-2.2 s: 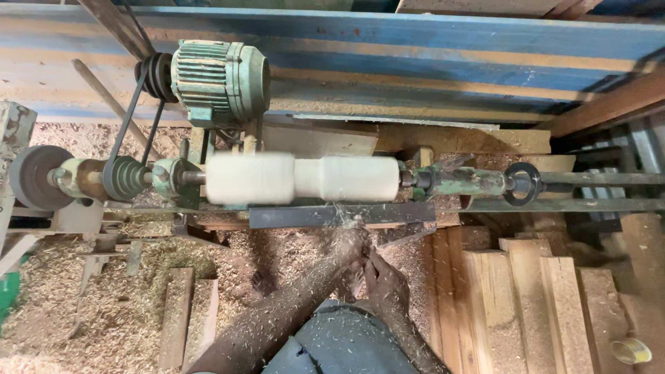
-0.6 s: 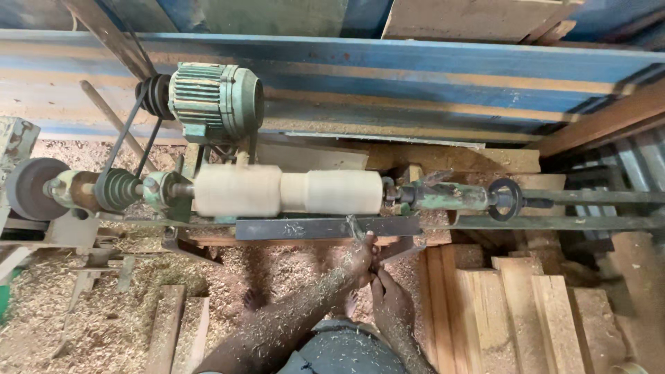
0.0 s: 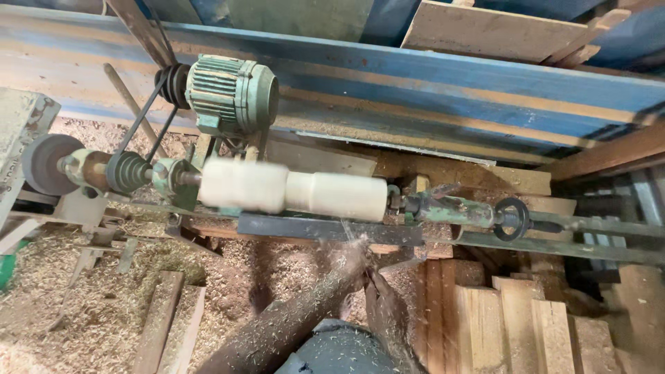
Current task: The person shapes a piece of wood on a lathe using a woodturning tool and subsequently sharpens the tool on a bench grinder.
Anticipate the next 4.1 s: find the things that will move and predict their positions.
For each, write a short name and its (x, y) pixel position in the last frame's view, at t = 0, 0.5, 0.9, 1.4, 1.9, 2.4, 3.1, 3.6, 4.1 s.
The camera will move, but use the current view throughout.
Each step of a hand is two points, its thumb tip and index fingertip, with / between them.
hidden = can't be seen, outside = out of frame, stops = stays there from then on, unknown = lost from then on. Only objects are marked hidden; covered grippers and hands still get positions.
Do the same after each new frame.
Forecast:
dark steel woodturning chisel: (363, 261) (353, 259) (346, 257) (335, 254) (332, 256) (390, 272) (386, 265) (382, 263) (375, 262)
left hand: (355, 240)/(360, 244) (351, 238)/(356, 243) (348, 235)/(353, 242) (342, 234)/(346, 241) (336, 236)/(339, 245) (394, 250)/(392, 264) (378, 245)/(383, 251) (375, 244)/(379, 249) (380, 238)/(382, 244)
right hand: (370, 283)/(375, 276) (370, 275)/(357, 282) (354, 282)/(356, 269) (313, 261)/(313, 255) (258, 223)/(259, 220) (391, 295)/(394, 277) (396, 285)/(391, 275) (392, 285)/(389, 277) (384, 284)/(384, 276)

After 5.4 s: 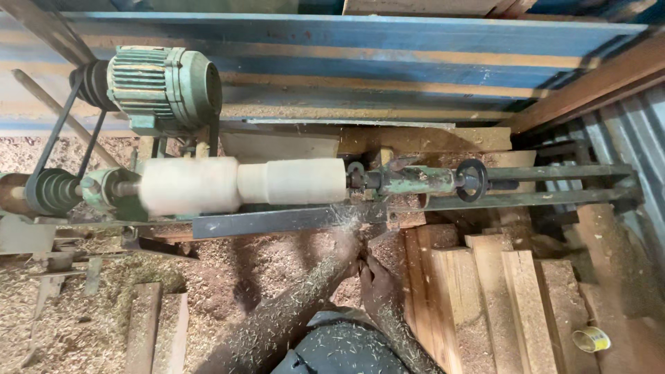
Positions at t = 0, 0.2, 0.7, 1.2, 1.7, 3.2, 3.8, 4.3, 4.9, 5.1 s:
dark steel woodturning chisel: (359, 247) (363, 247) (360, 244) (347, 244) (336, 242) (367, 251) (360, 247) (353, 247) (343, 248) (340, 247)
left hand: (346, 225)/(353, 227) (350, 225)/(356, 227) (345, 225)/(351, 227) (333, 225)/(342, 226) (326, 225)/(336, 226) (360, 231)/(369, 234) (349, 229)/(357, 232) (340, 226)/(347, 229) stops
right hand: (364, 271)/(367, 259) (370, 266)/(367, 256) (373, 268)/(366, 270) (357, 262)/(349, 266) (341, 266)/(344, 257) (373, 271)/(375, 262) (364, 267)/(365, 262) (348, 275)/(364, 258) (344, 271)/(356, 255) (344, 269)/(349, 254)

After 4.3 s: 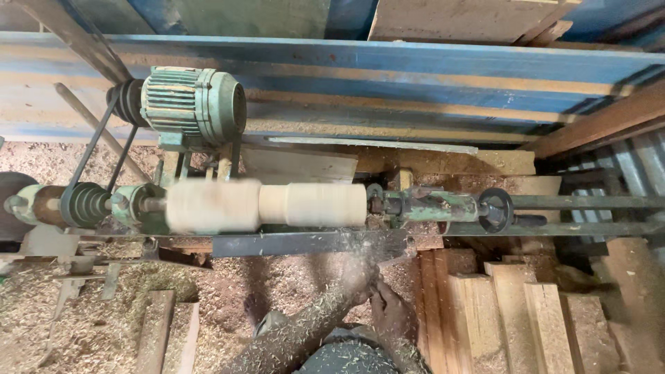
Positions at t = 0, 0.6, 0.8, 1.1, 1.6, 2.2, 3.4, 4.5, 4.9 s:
dark steel woodturning chisel: (371, 272) (361, 273) (358, 272) (354, 272) (348, 275) (313, 288) (323, 280) (349, 279) (356, 280)
left hand: (359, 250)/(365, 253) (356, 250)/(363, 254) (355, 250)/(362, 255) (353, 251)/(360, 255) (343, 251)/(349, 257) (323, 261)/(328, 272) (321, 256)/(336, 258) (345, 253)/(353, 256) (355, 254)/(363, 257)
right hand: (366, 302)/(382, 285) (362, 299)/(375, 282) (364, 297)/(369, 281) (358, 294)/(360, 284) (350, 295)/(352, 286) (298, 311)/(316, 296) (321, 294)/(323, 289) (341, 290)/(339, 283) (344, 302)/(357, 291)

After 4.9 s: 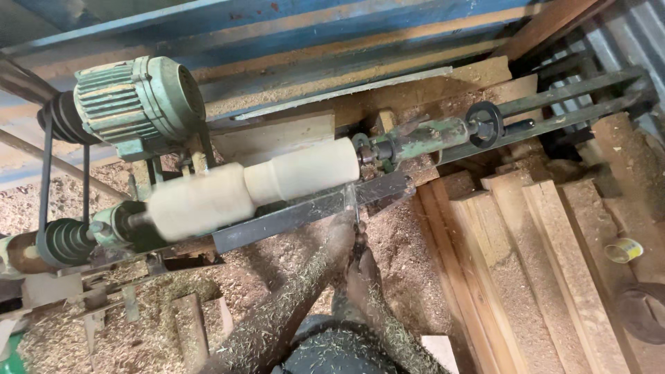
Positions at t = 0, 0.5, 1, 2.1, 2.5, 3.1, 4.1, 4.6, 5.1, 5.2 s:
dark steel woodturning chisel: (359, 236) (366, 233) (365, 235) (316, 251) (308, 254) (316, 246) (342, 241) (354, 238) (363, 233) (364, 235)
left hand: (351, 212)/(360, 213) (358, 209)/(369, 208) (356, 214)/(364, 214) (299, 240)/(316, 230) (302, 232)/(313, 230) (282, 238)/(315, 228) (324, 229)/(344, 219) (334, 218)/(360, 207) (350, 217)/(365, 220) (356, 215)/(368, 216)
right hand: (354, 260)/(363, 246) (361, 251)/(364, 241) (362, 249)/(364, 240) (316, 272)/(331, 258) (301, 277)/(314, 260) (321, 264)/(328, 252) (348, 256)/(335, 249) (363, 250)/(351, 252) (369, 252)/(353, 246) (364, 256)/(349, 248)

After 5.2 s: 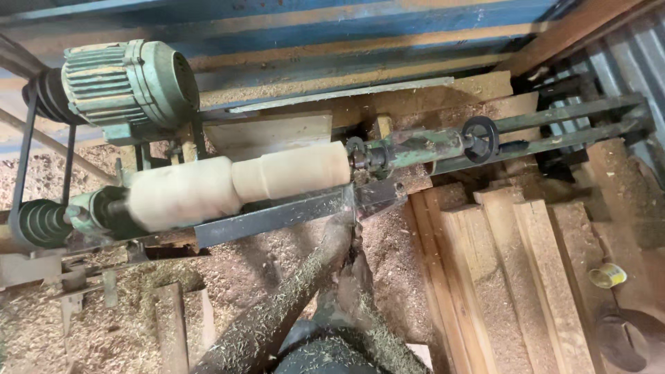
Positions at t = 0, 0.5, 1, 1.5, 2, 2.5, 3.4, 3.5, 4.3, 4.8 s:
dark steel woodturning chisel: (354, 238) (321, 259) (122, 312) (15, 328) (13, 323) outside outside outside outside outside
left hand: (347, 218)/(360, 219) (308, 253)/(324, 250) (66, 328)/(96, 297) outside (4, 296)/(19, 295) outside outside outside outside outside
right hand: (352, 259)/(338, 250) (313, 295)/(312, 289) (158, 337)/(157, 335) (41, 310)/(47, 340) (25, 307)/(8, 342) (2, 316)/outside outside outside outside outside

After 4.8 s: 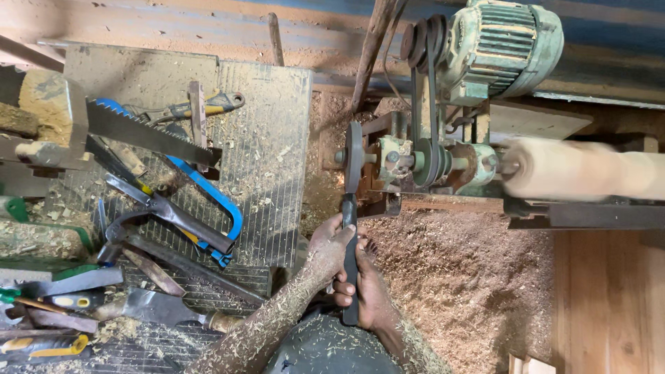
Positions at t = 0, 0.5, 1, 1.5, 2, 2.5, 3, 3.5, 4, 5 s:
left hand: (350, 226)/(350, 217) (355, 227)/(352, 218) (355, 228)/(349, 206) (360, 227)/(349, 208) (358, 227)/(355, 213) (348, 229)/(359, 229) (345, 229)/(359, 232) (345, 229)/(357, 231) (346, 229)/(361, 228) (359, 234)/(357, 211)
right hand: (362, 250)/(344, 261) (358, 248)/(345, 262) (358, 249)/(347, 265) (357, 251)/(348, 263) (359, 248)/(348, 267) (362, 250)/(344, 264) (354, 251)/(346, 264) (351, 252)/(342, 261) (358, 251)/(345, 273) (364, 250)/(355, 283)

